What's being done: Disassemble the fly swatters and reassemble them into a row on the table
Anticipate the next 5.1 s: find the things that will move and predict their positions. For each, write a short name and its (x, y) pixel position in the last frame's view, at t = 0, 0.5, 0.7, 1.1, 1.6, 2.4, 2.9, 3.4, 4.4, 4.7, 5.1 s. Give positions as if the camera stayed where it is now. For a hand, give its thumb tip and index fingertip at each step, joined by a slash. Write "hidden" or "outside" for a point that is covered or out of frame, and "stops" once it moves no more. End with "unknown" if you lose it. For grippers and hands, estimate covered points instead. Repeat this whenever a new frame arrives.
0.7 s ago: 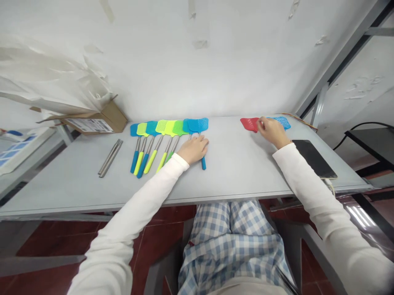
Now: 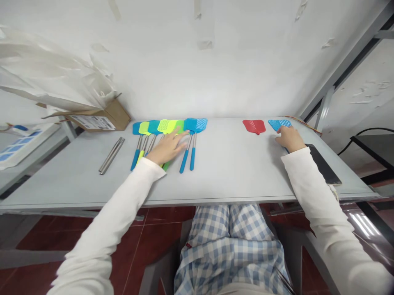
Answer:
blue swatter head: (280, 125) (280, 125) (280, 125) (280, 125) (280, 125) (280, 125) (280, 125) (280, 125) (286, 109) (244, 115) (242, 119)
telescopic metal rod: (114, 155) (114, 155) (126, 146) (179, 118) (222, 138) (219, 137) (218, 136) (221, 136) (217, 140) (224, 141) (228, 144)
blue handle grip: hidden hidden hidden (285, 152) (253, 143) (247, 141) (245, 140) (243, 140) (212, 165) (213, 167) (215, 170)
right hand: (278, 138)/(277, 132) (276, 141)/(274, 135) (277, 143)/(278, 139) (275, 142)/(275, 139) (248, 145)/(246, 139) (240, 143)/(245, 141) (239, 142)/(241, 141) (238, 141)/(238, 140) (284, 110)/(292, 105) (249, 116)/(247, 121) (241, 124)/(243, 124)

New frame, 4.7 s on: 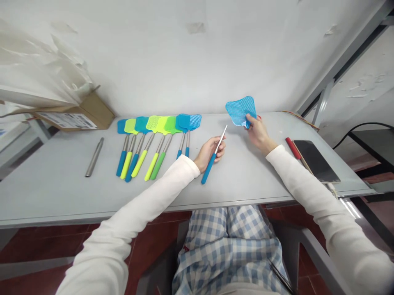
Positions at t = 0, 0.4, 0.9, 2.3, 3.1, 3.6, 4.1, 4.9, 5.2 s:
blue swatter head: (241, 111) (239, 115) (237, 114) (210, 106) (200, 121) stops
telescopic metal rod: (220, 141) (226, 144) (225, 144) (208, 134) (197, 135) (197, 140) stops
telescopic metal rod: (95, 157) (95, 157) (95, 157) (95, 157) (95, 157) (93, 147) (95, 145) (205, 127) (201, 127)
blue handle grip: (209, 169) (212, 173) (211, 173) (205, 162) (199, 159) (196, 156) stops
red handle grip: (293, 148) (293, 148) (293, 148) (293, 148) (293, 148) (293, 148) (289, 145) (251, 141) (238, 136)
left hand: (223, 138)/(226, 139) (228, 143)/(231, 144) (228, 143)/(231, 143) (211, 133)/(212, 130) (207, 142)/(203, 136) (117, 146)/(110, 150) (105, 144)/(99, 140) (211, 129)/(206, 130) (209, 130)/(204, 132)
right hand: (246, 112)/(244, 117) (238, 121)/(240, 121) (236, 121)/(237, 121) (232, 127)/(232, 128) (231, 131)/(233, 132) (238, 133)/(236, 133) (281, 129)/(282, 132) (252, 145)/(248, 143) (239, 140)/(231, 137)

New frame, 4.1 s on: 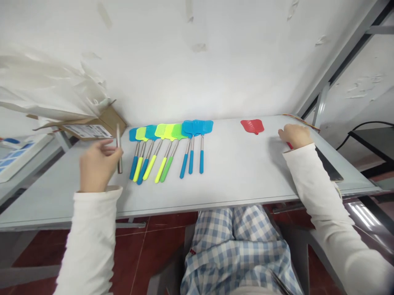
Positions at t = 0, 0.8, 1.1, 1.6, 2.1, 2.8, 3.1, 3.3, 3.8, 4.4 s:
red swatter head: (252, 126) (252, 126) (252, 126) (252, 126) (252, 126) (249, 125) (245, 117) (242, 118) stops
telescopic metal rod: (119, 148) (210, 134) (208, 135) (207, 132) (210, 136) (224, 141) (227, 144) (229, 142) stops
red handle grip: (290, 146) (253, 143) (240, 138) (237, 137) (231, 142) (220, 164) (218, 165) stops
left hand: (122, 149)/(117, 146) (215, 133)/(211, 135) (213, 134)/(209, 136) (212, 132)/(207, 134) (226, 139)/(219, 139) (226, 145)/(233, 149) (228, 146)/(234, 152) stops
right hand: (282, 131)/(284, 134) (254, 147)/(251, 146) (241, 143)/(234, 140) (239, 140)/(231, 138) (230, 146)/(227, 134) (252, 124)/(261, 117) (247, 120)/(246, 121) (242, 122)/(241, 123) stops

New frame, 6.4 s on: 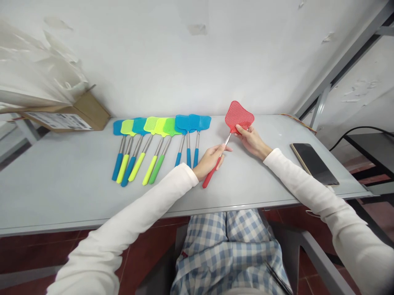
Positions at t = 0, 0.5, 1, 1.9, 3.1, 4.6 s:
blue swatter head: (191, 122) (191, 122) (191, 122) (191, 122) (183, 124) (156, 126)
metal rod with blue grip: (188, 152) (188, 152) (188, 152) (188, 152) (181, 163) (142, 159)
blue swatter head: (203, 122) (203, 122) (203, 122) (203, 122) (188, 124) (188, 126)
red swatter head: (239, 117) (240, 115) (241, 114) (222, 125) (195, 122) (166, 124)
telescopic metal rod: (226, 143) (228, 143) (228, 144) (217, 143) (192, 143) (156, 144)
blue handle grip: (196, 157) (196, 157) (196, 157) (196, 157) (186, 169) (145, 172)
red handle grip: (211, 173) (211, 176) (210, 179) (213, 168) (190, 164) (148, 166)
yellow fly swatter: (157, 151) (157, 151) (157, 151) (157, 151) (157, 151) (129, 151)
green fly swatter: (164, 150) (164, 150) (164, 150) (164, 150) (163, 149) (133, 152)
blue fly swatter: (181, 147) (181, 147) (181, 147) (181, 147) (176, 133) (137, 152)
left hand: (227, 143)/(233, 153) (226, 144)/(228, 155) (228, 143)/(228, 156) (218, 146)/(218, 138) (195, 145)/(193, 133) (213, 155)/(211, 143)
right hand: (235, 125)/(236, 125) (234, 126)/(235, 129) (235, 129)/(235, 131) (231, 134)/(227, 133) (231, 137)/(228, 134) (238, 136)/(234, 132)

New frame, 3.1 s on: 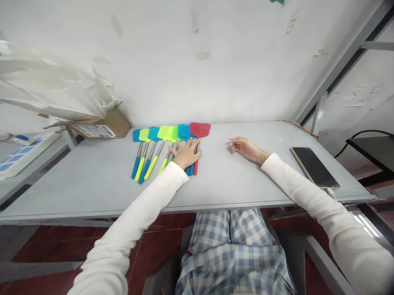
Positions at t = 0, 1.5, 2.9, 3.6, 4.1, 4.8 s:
blue swatter head: (190, 131) (172, 133) stops
metal rod with blue grip: (188, 164) (158, 160) stops
red swatter head: (200, 129) (175, 131) (179, 131) (202, 99) (255, 129) (259, 124)
telescopic metal rod: (198, 147) (167, 149) hidden (197, 127) (232, 145) (233, 137)
blue handle grip: (191, 169) (162, 166) stops
red handle grip: (196, 166) (160, 167) hidden (193, 154) (195, 155) (197, 156)
yellow fly swatter: (168, 154) (146, 154) stops
green fly swatter: (173, 152) (149, 155) stops
blue fly swatter: (183, 138) (152, 155) stops
left hand: (200, 149)/(199, 139) (217, 158)/(214, 147) (180, 139)/(172, 139) (202, 126)/(198, 123) (232, 148)/(234, 144) (228, 143)/(232, 139)
right hand: (232, 142)/(230, 139) (239, 142)/(236, 137) (239, 141)/(236, 139) (237, 141)/(233, 139) (237, 131)/(231, 133) (243, 120)/(237, 125)

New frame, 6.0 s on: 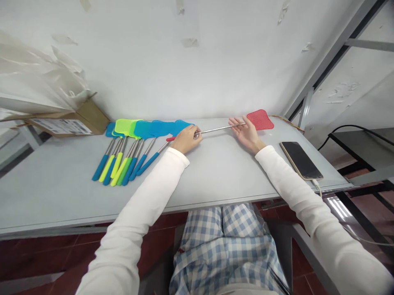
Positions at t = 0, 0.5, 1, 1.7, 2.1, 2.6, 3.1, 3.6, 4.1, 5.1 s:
red swatter head: (260, 120) (250, 125) (261, 115) (242, 117) (242, 121) (264, 116) (289, 111) (295, 112) (293, 113) (238, 128)
telescopic metal rod: (217, 129) (213, 134) (220, 128) (215, 132) (215, 132) (217, 127) (211, 116) (208, 116) (210, 117) (210, 130)
red handle grip: (171, 139) (171, 142) (174, 142) (184, 147) (183, 147) (168, 137) (128, 122) (115, 121) (119, 123) (176, 131)
left hand: (199, 135)/(201, 135) (199, 138)/(200, 138) (203, 135)/(202, 133) (212, 135)/(212, 133) (212, 136)/(212, 134) (201, 132)/(200, 131) (160, 120)/(164, 122) (149, 118)/(151, 122) (152, 122)/(153, 125) (206, 128)/(206, 132)
right hand: (242, 115)/(235, 119) (228, 132)/(226, 131) (253, 113)/(246, 117) (226, 121)/(218, 125) (228, 121)/(222, 123) (248, 113)/(247, 116) (272, 107)/(271, 107) (282, 108)/(280, 107) (284, 110)/(279, 110) (225, 121)/(224, 128)

